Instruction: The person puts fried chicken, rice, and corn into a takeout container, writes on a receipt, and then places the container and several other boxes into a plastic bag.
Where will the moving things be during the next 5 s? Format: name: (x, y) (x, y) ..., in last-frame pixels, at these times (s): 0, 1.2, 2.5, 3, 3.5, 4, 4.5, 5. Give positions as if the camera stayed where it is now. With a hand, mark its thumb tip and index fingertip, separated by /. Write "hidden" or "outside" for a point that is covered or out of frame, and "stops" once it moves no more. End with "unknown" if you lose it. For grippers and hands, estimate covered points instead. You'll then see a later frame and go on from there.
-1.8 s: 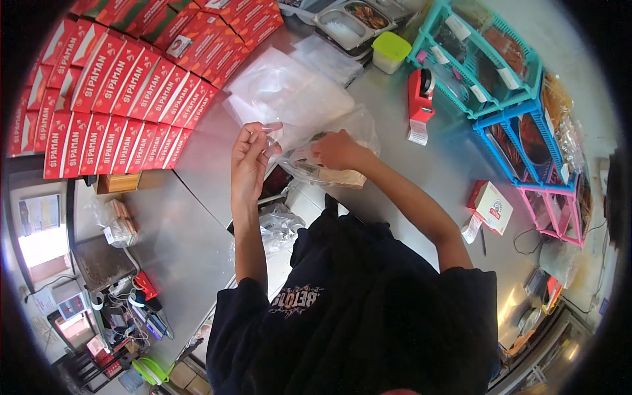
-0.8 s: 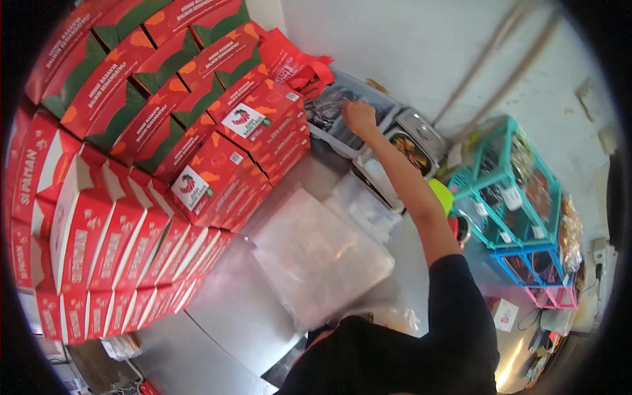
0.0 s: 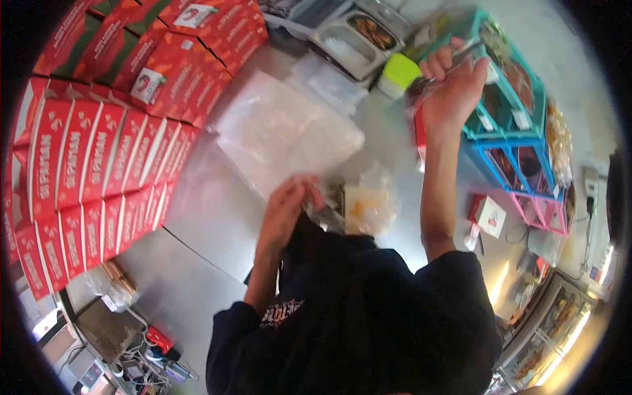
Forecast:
clear plastic bag around tan food pack: (360, 202) (354, 203) (385, 179) (386, 180) (361, 209) (370, 189) (376, 165) (369, 168)
tan paper food pack: (365, 209) (365, 209) (390, 196) (381, 197) (363, 204) (371, 187) (370, 160) (364, 162)
green sauce packets: (333, 200) hidden hidden (400, 178) (401, 168) (401, 160) (401, 153) hidden
wrapped black plastic spoon: (446, 69) (345, 189) hidden (357, 207) hidden hidden hidden hidden
left hand: (302, 186)/(317, 185) (324, 229)/(312, 182) (398, 153)/(385, 137) (366, 157)/(355, 144) (355, 219)/(354, 215) (363, 185)/(364, 183) (378, 173)/(377, 186) (375, 170)/(370, 186)
right hand: (474, 51)/(448, 41) (416, 228)/(426, 175) (399, 231)/(422, 227) (404, 214)/(365, 205) (394, 178)/(368, 183) (370, 181)/(376, 177) (361, 60)/(360, 59) (345, 51)/(347, 50)

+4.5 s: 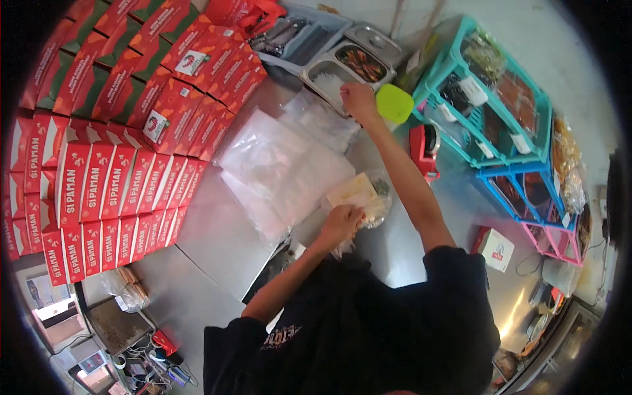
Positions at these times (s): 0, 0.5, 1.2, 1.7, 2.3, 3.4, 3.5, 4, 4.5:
clear plastic bag around tan food pack: (359, 200) (352, 204) (356, 214) (358, 216) (370, 210) (387, 213) stops
tan paper food pack: (353, 196) (347, 199) (351, 209) (351, 213) (364, 207) (381, 208) (385, 206) (382, 206) (376, 205)
green sauce packets: (381, 188) hidden hidden (378, 211) (389, 212) (396, 213) (400, 213) (396, 215) (395, 211)
thin white cable tie: hidden (323, 86) (377, 207) (354, 232) (349, 217) hidden hidden hidden (348, 206)
left hand: (359, 209)/(360, 221) (356, 206)/(354, 220) (339, 212)/(335, 220) (338, 214)/(340, 226) (344, 212)/(343, 212) (342, 207)/(340, 204) (342, 206)/(340, 202) (343, 207)/(340, 203) (346, 207)/(345, 205)
right hand: (342, 97)/(343, 95) (333, 87)/(336, 85) (380, 196)/(380, 195) (364, 229)/(368, 232) (358, 218)/(361, 216) (350, 217)/(351, 210) (350, 218)/(351, 210) (348, 214)/(349, 208) (354, 212)/(356, 204)

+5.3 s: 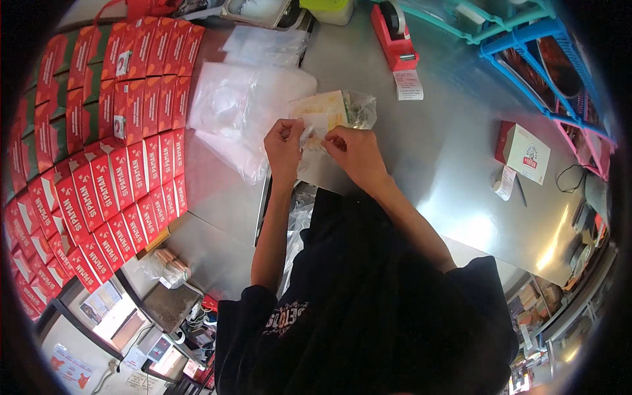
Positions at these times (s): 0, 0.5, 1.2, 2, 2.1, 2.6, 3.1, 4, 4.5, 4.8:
clear plastic bag around tan food pack: (334, 117) (336, 115) (333, 122) (315, 142) (284, 178) (230, 301) (233, 306) stops
tan paper food pack: (322, 115) (321, 111) (322, 119) (305, 141) (275, 182) (230, 303) stops
green sauce packets: (355, 111) (357, 112) (341, 129) (323, 147) (279, 178) (220, 297) (214, 312) hidden hidden hidden
thin white cable tie: (312, 135) (303, 120) (316, 118) hidden hidden hidden hidden hidden hidden hidden
clear plastic carrier bag: hidden hidden hidden hidden hidden (259, 80) (184, 47) (525, 240) (454, 176) (435, 159)
white paper receipt: (506, 183) (506, 183) (506, 183) (506, 183) (506, 183) (506, 183) (506, 183) (506, 183) (498, 174) (491, 181)
left hand: (300, 120)/(302, 126) (301, 121)/(302, 118) (315, 127)/(315, 122) (296, 159)/(288, 155) (260, 198)/(253, 196) (227, 309)/(225, 311) (201, 216)/(196, 206) (489, 271)/(498, 244) (415, 182)/(414, 178) (397, 172)/(393, 178)
right hand: (329, 143)/(331, 139) (310, 127)/(311, 121) (321, 115)/(317, 110) (296, 76)/(296, 73) (256, 84)/(255, 78) (268, 74)/(257, 72) (140, 15)/outside unknown

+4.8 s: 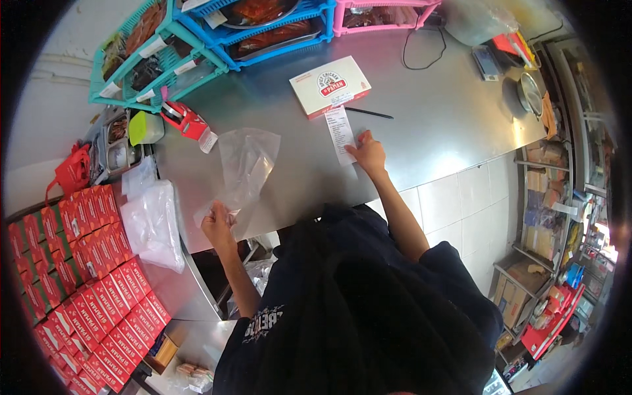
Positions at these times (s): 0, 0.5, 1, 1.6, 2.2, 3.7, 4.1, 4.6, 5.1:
clear plastic carrier bag: (244, 170) (255, 176) (247, 171) (227, 172) (256, 181) (268, 189) (239, 199) (261, 178) (252, 178)
white and red takeout box: (331, 86) (331, 86) (331, 86) (331, 86) (331, 86) (240, 170) (255, 176) (259, 173) (249, 174)
white paper receipt: (341, 135) (325, 116) stops
left hand: (219, 201)/(224, 207) (239, 186)/(243, 188) (242, 171)/(221, 161) (193, 202)/(190, 194) (228, 200)/(231, 201) (233, 191)/(232, 186) (221, 200)/(228, 196) (216, 195)/(221, 194) (231, 180)/(218, 179)
right hand: (349, 147)/(362, 138) (283, 159)/(277, 156) (265, 165)/(254, 152) (264, 124)/(267, 135) (202, 86)/(205, 82) (266, 183)/(221, 156) (272, 190)/(235, 175) (281, 137)/(281, 135) (273, 139)/(269, 138)

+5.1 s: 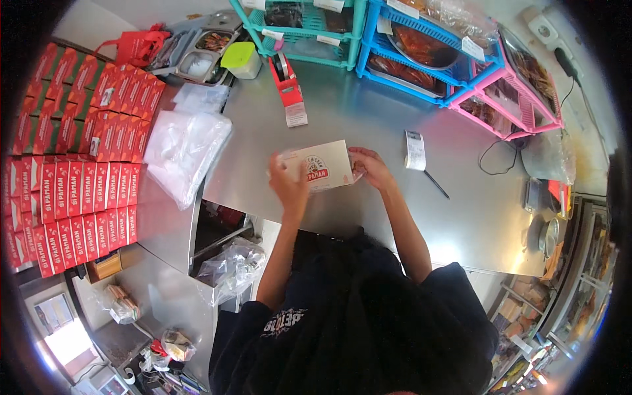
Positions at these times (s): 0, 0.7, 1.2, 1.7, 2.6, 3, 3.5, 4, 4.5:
clear plastic carrier bag: (316, 172) (322, 169) (331, 150) (322, 152) (310, 178) (297, 159) (300, 147) (308, 164) (316, 172)
white and red takeout box: (316, 167) (322, 163) (316, 162) (315, 156) (290, 173) (287, 172) (313, 157) (316, 163) (319, 162)
left hand: (303, 162)/(291, 153) (331, 162)/(320, 147) (266, 109)/(276, 102) (251, 159)/(252, 151) (344, 223)/(343, 217) (242, 149)/(242, 139) (271, 189)/(261, 154) (316, 177)/(309, 150) (328, 166)/(322, 150)
right hand: (353, 151)/(350, 149) (373, 176)/(374, 174) (387, 124)/(391, 117) (329, 173)/(314, 142) (295, 190)/(299, 167) (376, 136)/(370, 131) (377, 170)/(362, 110) (318, 158)/(322, 143) (326, 225)/(329, 200)

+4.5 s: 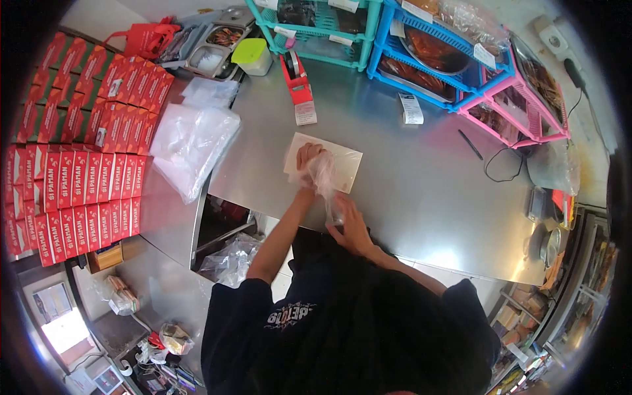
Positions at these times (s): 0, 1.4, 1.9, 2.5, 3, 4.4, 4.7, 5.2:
clear plastic carrier bag: (321, 173) (248, 151) (256, 142) (248, 137) (244, 146) (241, 139) (239, 138) (250, 135)
white and red takeout box: (324, 163) (252, 150) (264, 142) (258, 140) (251, 143) (244, 137) (242, 140) (253, 136)
thin white cable tie: hidden hidden hidden (215, 57) (257, 156) (244, 135) (246, 133) hidden
left hand: (333, 167)/(327, 151) (261, 154)/(263, 156) (265, 147)/(268, 152) (265, 143)/(256, 130) (244, 144)/(248, 153) (243, 144)/(242, 139) (250, 143)/(248, 139) (263, 157)/(242, 131)
right hand: (330, 225)/(333, 201) (246, 149)/(251, 143) (215, 69)/(216, 66) (213, 56)/(215, 55) (264, 153)/(264, 148) (246, 137)/(245, 134) (252, 133)/(252, 131) (308, 120)/(311, 116)

